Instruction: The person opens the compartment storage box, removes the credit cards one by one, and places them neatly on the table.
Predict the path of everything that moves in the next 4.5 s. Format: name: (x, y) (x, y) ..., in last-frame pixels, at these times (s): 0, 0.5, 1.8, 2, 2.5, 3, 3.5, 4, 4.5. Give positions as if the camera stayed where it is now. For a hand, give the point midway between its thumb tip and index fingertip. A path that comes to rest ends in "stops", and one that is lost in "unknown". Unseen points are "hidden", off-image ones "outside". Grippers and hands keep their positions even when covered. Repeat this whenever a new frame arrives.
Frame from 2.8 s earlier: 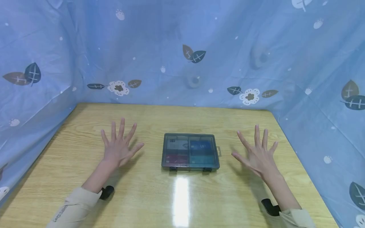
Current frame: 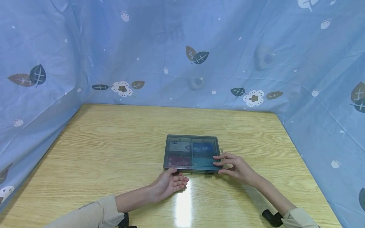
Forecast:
left hand: (181, 174) (180, 174) (183, 182) (186, 181) (207, 176) (215, 174) (215, 176) (213, 185) (177, 173)

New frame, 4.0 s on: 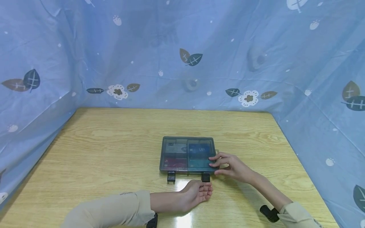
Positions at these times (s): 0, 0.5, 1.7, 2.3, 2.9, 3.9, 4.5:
translucent gray compartment box with hinged lid: (188, 155) (189, 155) (188, 155) (188, 152) (188, 147) stops
left hand: (210, 185) (173, 175) (167, 160) (165, 133) (166, 115) (168, 126) (167, 128)
right hand: (214, 171) (213, 173) (221, 159) (216, 169) stops

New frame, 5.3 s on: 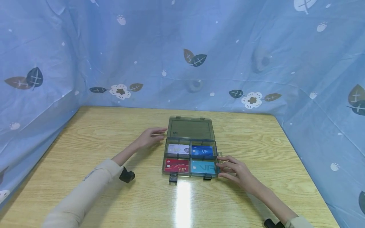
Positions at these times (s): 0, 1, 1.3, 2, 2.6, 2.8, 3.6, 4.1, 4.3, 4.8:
left hand: (165, 133) (160, 157) (162, 163) (168, 170) (168, 169) (168, 168) (169, 169) (171, 165) (173, 161) (177, 163)

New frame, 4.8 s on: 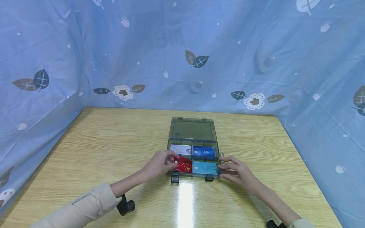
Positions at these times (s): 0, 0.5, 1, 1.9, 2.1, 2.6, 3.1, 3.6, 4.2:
red VIP card: (182, 165) (182, 164) (179, 163) (163, 156) (158, 153) (150, 147) (148, 141) (149, 134) (149, 132)
left hand: (179, 163) (177, 162) (172, 160) (154, 155) (149, 152) (141, 146) (139, 140) (142, 132) (143, 131)

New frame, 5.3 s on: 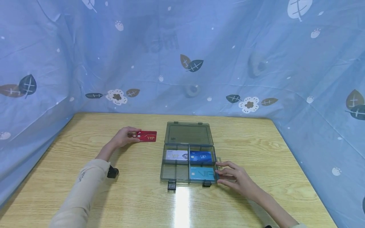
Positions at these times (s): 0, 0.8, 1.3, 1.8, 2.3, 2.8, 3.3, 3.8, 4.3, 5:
left hand: (140, 135) (140, 136) (140, 135) (145, 136) (162, 150) (168, 154) (170, 155) (169, 159) (168, 159) (176, 148)

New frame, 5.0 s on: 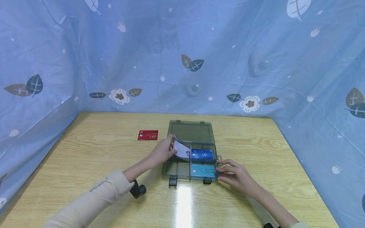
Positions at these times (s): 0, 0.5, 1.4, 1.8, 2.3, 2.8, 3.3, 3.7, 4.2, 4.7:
white VIP card: (181, 150) (180, 150) (175, 150) (174, 149) (172, 148) (169, 149) (160, 150) (148, 149) (136, 149) (128, 149)
left hand: (177, 147) (176, 149) (170, 149) (168, 149) (165, 148) (162, 149) (154, 150) (141, 149) (129, 149) (121, 149)

